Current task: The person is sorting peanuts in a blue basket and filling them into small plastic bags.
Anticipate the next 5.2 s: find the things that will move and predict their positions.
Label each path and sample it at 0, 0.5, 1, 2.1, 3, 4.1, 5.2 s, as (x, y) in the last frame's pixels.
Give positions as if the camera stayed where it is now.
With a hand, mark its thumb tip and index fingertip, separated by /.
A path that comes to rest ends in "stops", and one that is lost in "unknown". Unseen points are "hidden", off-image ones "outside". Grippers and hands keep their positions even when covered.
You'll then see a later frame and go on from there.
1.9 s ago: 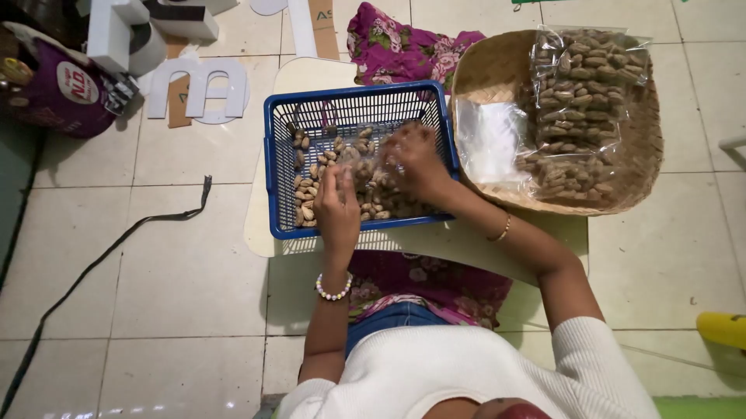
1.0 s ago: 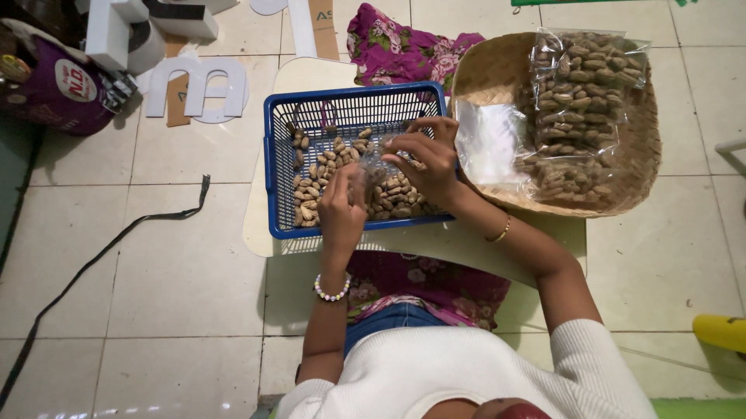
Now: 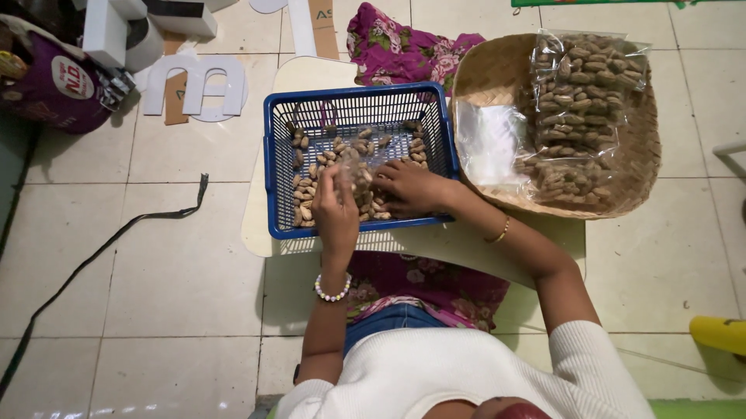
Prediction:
right hand: (381, 207)/(372, 184) (385, 205)/(379, 192) (384, 192)/(382, 187) (383, 158)/(389, 152) (379, 159)/(376, 153) (381, 213)/(377, 200) (376, 164)/(375, 154)

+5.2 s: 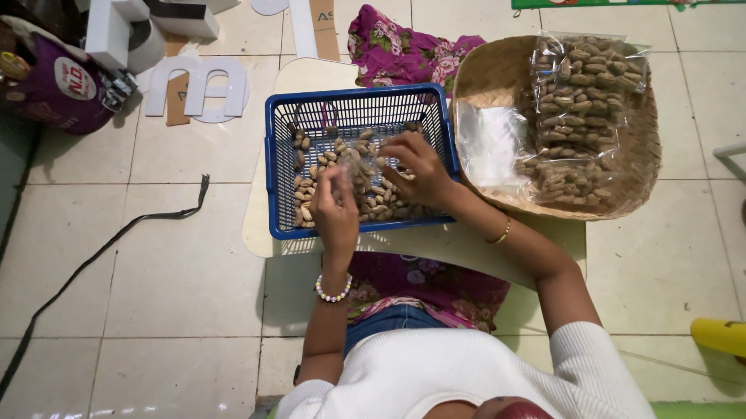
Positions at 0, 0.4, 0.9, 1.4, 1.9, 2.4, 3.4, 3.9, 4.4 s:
right hand: (378, 164)/(376, 154) (386, 151)/(384, 143) (387, 156)/(378, 145) (384, 185)/(387, 172) (387, 207)/(384, 192) (384, 198)/(383, 190) (381, 159)/(382, 155) (390, 150)/(390, 135) (392, 208)/(384, 188)

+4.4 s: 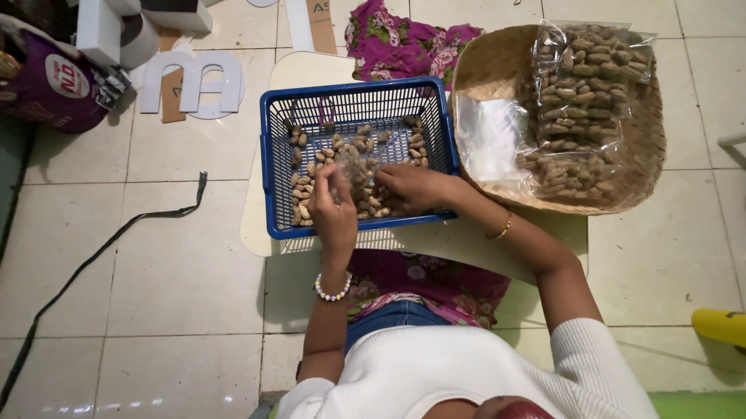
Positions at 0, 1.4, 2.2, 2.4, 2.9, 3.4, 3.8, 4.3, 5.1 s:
right hand: (390, 204)/(381, 184) (379, 155)/(379, 145) (384, 207)/(371, 182) (386, 207)/(380, 197) (385, 198)/(384, 192) (390, 138)/(385, 136) (385, 157)/(388, 153) (383, 157)/(379, 147) (388, 208)/(380, 197)

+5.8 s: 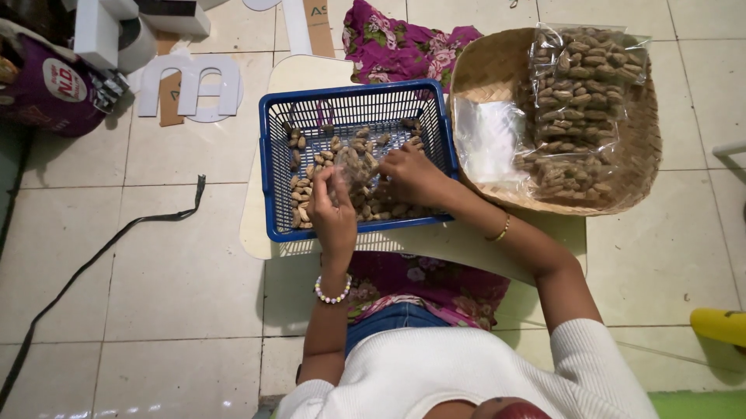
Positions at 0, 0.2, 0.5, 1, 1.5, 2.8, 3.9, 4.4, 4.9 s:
right hand: (380, 189)/(382, 178) (377, 162)/(377, 157) (387, 162)/(389, 159) (378, 161)/(378, 161) (384, 184)/(387, 174) (385, 210)/(381, 197) (379, 159)/(378, 156) (399, 144)/(388, 131) (390, 186)/(395, 167)

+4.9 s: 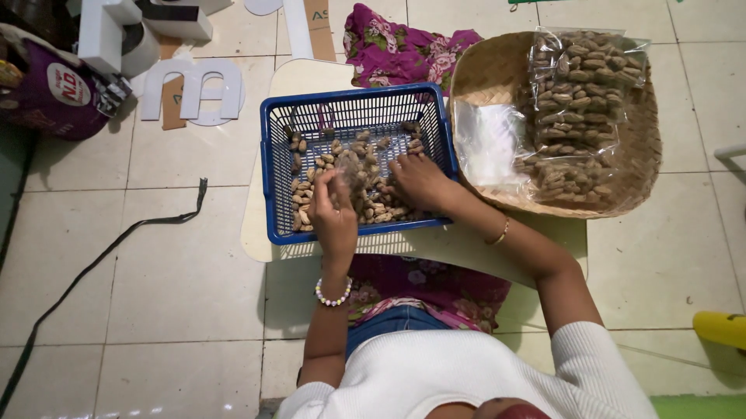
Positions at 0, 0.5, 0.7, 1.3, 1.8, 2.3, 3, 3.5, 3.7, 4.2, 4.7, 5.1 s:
right hand: (390, 188)/(395, 169) (383, 207)/(380, 194) (387, 209)/(382, 193) (386, 203)/(387, 183) (386, 147)/(385, 142) (386, 168)/(387, 163) (401, 137)/(391, 121) (383, 216)/(382, 199) (384, 214)/(380, 200) (387, 200)/(383, 187) (399, 151)/(393, 155) (381, 163)/(380, 163)

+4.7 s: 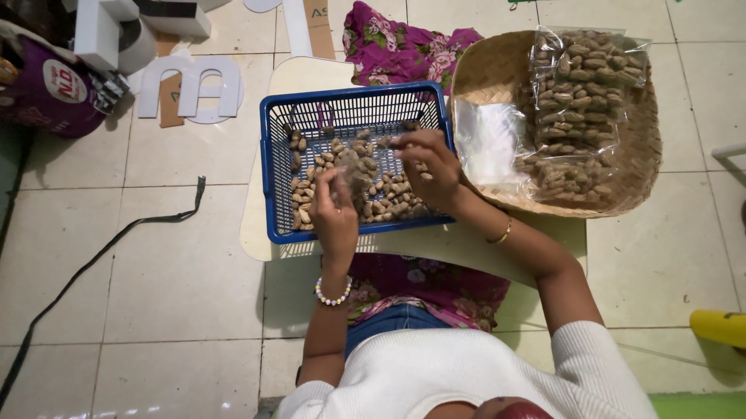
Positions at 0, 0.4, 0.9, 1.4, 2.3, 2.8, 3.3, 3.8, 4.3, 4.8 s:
right hand: (398, 149)/(393, 153) (381, 161)/(379, 160) (386, 159)/(378, 152) (396, 194)/(389, 177) (382, 153)/(386, 149) (388, 162)/(389, 153) (381, 160)/(380, 157) (401, 139)/(397, 134) (392, 194)/(391, 182) (391, 199)/(388, 189)

